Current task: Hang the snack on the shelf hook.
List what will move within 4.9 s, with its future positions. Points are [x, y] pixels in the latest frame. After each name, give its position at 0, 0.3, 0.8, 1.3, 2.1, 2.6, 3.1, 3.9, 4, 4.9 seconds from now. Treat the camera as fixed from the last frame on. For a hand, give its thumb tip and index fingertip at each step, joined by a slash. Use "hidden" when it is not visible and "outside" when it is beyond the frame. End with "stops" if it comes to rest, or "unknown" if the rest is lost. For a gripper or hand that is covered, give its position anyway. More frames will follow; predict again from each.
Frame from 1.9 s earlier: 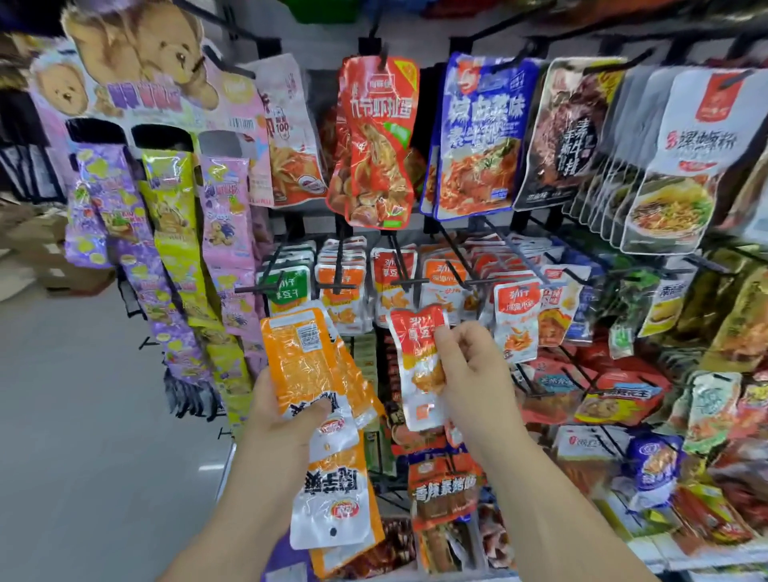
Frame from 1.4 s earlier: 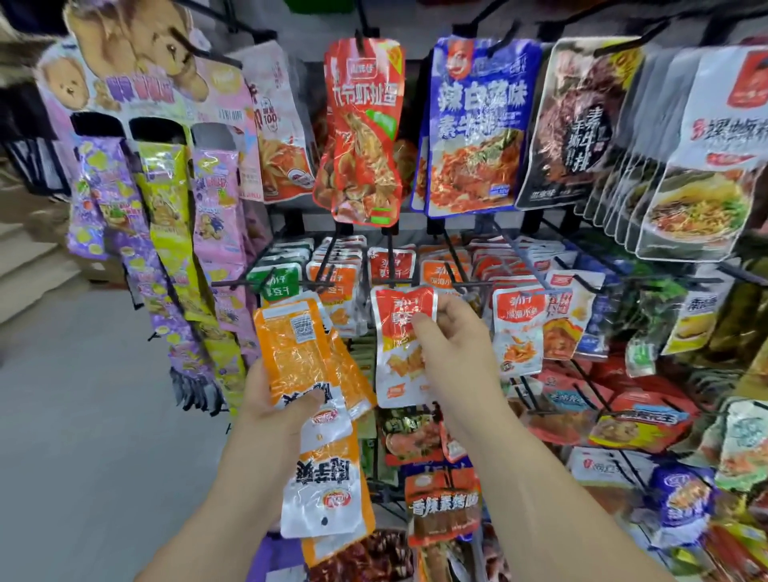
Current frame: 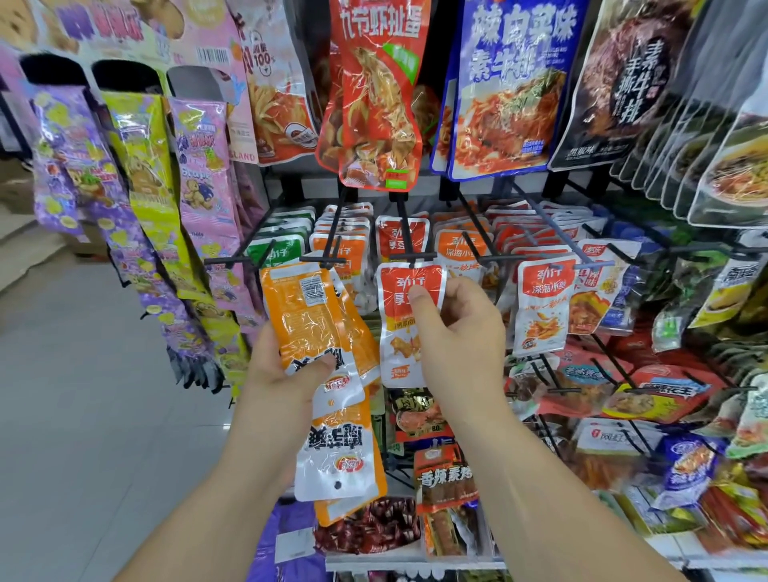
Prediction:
red and white snack packet: [408, 324] [407, 322] [399, 266] [404, 261] stops
bunch of orange and white snack packets: [324, 386] [323, 384] [319, 379] [329, 401] [326, 443] [172, 486] [92, 457] [26, 357] [28, 353] outside
orange and white snack packet: hidden hidden hidden hidden [347, 354] [228, 401] [106, 461] [91, 373] [92, 360] [26, 141]
orange and white snack packet: hidden hidden hidden hidden hidden hidden hidden [33, 329] [34, 321] outside
left hand: [335, 350]/[310, 301] [325, 350]/[310, 305] [321, 347]/[304, 297] [343, 366]/[331, 318] [318, 405]/[327, 374] [162, 428]/[179, 403] [87, 422]/[95, 392] [18, 320]/[22, 291] [26, 312]/[23, 288] outside
right hand: [417, 286]/[428, 316] [414, 280]/[426, 310] [410, 280]/[406, 264] [409, 300]/[415, 300] [348, 336]/[357, 317] [230, 374]/[240, 357] [94, 434]/[161, 368] [75, 349]/[147, 335] [94, 337]/[123, 326] [6, 50]/[1, 50]

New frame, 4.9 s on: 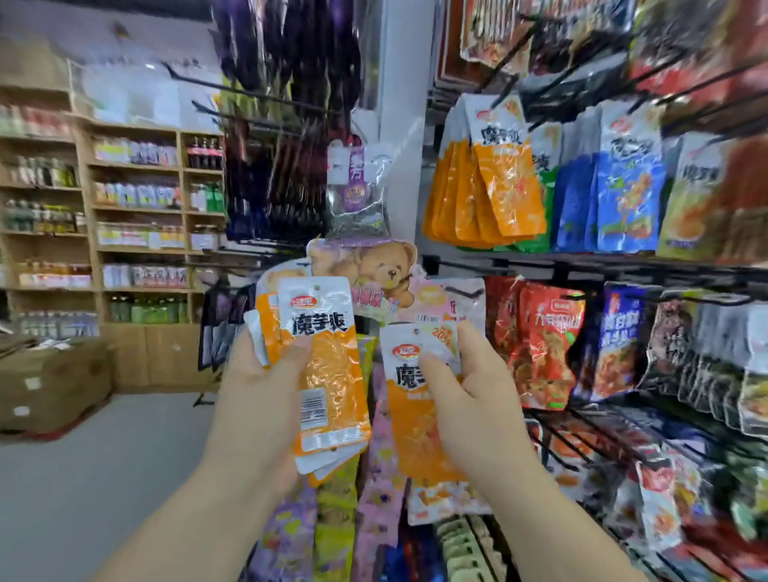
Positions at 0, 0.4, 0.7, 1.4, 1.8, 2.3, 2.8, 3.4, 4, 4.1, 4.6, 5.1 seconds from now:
bunch of orange and white snack packets: [317, 374] [368, 232] [389, 214] [393, 209] [391, 217] [378, 221] [387, 225] [401, 238] [413, 252] [417, 242] [417, 230] [406, 228]
orange and white snack packet: [426, 402] [527, 210] [515, 168] [506, 166] [497, 179] [482, 175] [477, 177] [480, 174] [498, 124] [498, 124] [498, 124] hidden
orange and white snack packet: [324, 364] [374, 222] [394, 203] [401, 200] [397, 207] [385, 212] [391, 218] [406, 231] [467, 246] [485, 242] [572, 164] [507, 156]
left hand: [303, 334]/[306, 312] [358, 189]/[361, 162] [377, 167]/[380, 144] [381, 164]/[389, 138] [378, 174]/[385, 146] [367, 182]/[374, 154] [375, 186]/[383, 156] [393, 199]/[394, 166] [445, 210]/[433, 175] [439, 200]/[437, 164] [421, 180]/[420, 151] [411, 178]/[411, 153]
right hand: [426, 352]/[424, 352] [533, 111]/[531, 158] [532, 79]/[525, 118] [520, 79]/[517, 66] [503, 99]/[512, 88] [459, 160]/[507, 98] [441, 164]/[471, 92] [450, 165]/[475, 107] [464, 198]/[483, 200] [491, 188]/[508, 200] [569, 93]/[562, 123] [511, 90]/[526, 59]

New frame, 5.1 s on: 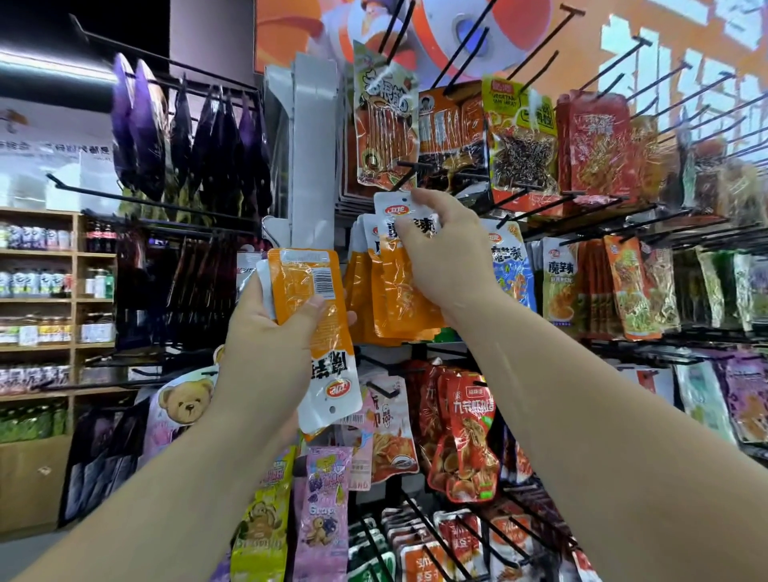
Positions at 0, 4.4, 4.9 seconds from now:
right hand: [401, 213]/[411, 187] [411, 198]/[419, 203] unknown

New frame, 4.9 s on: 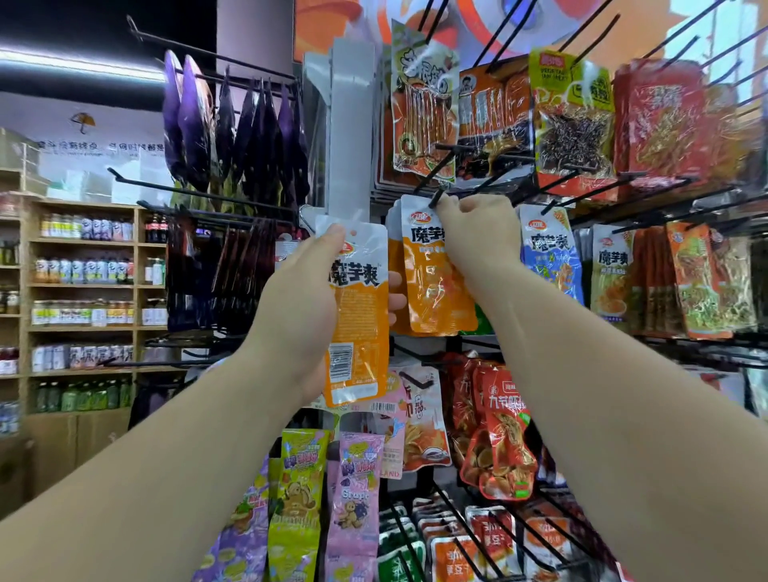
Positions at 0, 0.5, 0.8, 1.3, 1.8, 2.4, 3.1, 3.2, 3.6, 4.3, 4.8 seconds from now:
bunch of orange and white snack packets: hidden [379, 275] [449, 259] [447, 256] [450, 259] [452, 266] [429, 261] [424, 262] [433, 261] [422, 262] hidden

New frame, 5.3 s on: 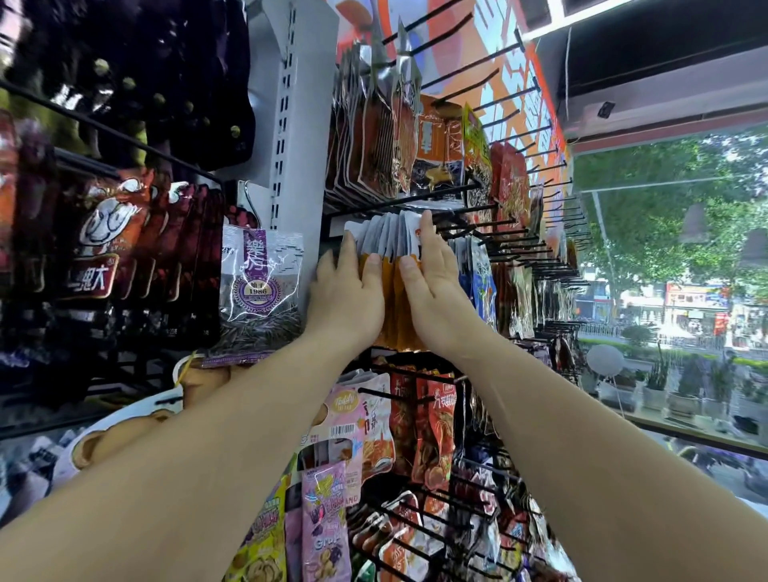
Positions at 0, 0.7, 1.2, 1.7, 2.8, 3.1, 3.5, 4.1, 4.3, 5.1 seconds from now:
left hand: [369, 252]/[347, 228] [383, 259]/[361, 223] [388, 264]/[379, 215] [389, 267]/[372, 222] [385, 263]/[367, 214] [369, 253]/[364, 214] [370, 220]/[393, 214] [390, 229]/[393, 214] [393, 232]/[402, 212] [372, 226]/[389, 220]
right hand: [405, 256]/[427, 212] [415, 256]/[442, 202] [402, 252]/[436, 199] [432, 248]/[455, 203] [415, 258]/[419, 208] [418, 259]/[420, 209] [420, 257]/[421, 210] [421, 256]/[421, 211] [421, 255]/[419, 212] [366, 264]/[415, 216]

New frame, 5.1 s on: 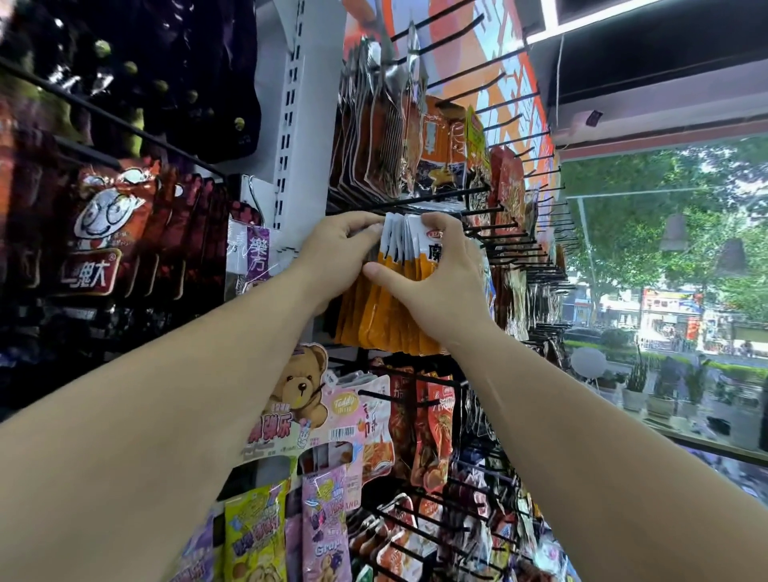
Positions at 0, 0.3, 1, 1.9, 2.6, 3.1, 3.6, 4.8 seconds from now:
left hand: [377, 226]/[394, 220] [372, 223]/[396, 218] [373, 238]/[383, 218] [360, 233]/[382, 207] [373, 292]/[365, 258] [479, 284]/[450, 249] outside/[676, 536] outside
right hand: [372, 264]/[423, 217] [396, 265]/[424, 217] [417, 264]/[427, 217] [398, 244]/[409, 212] [396, 278]/[426, 227] [515, 312]/[520, 264] outside/[757, 528] outside

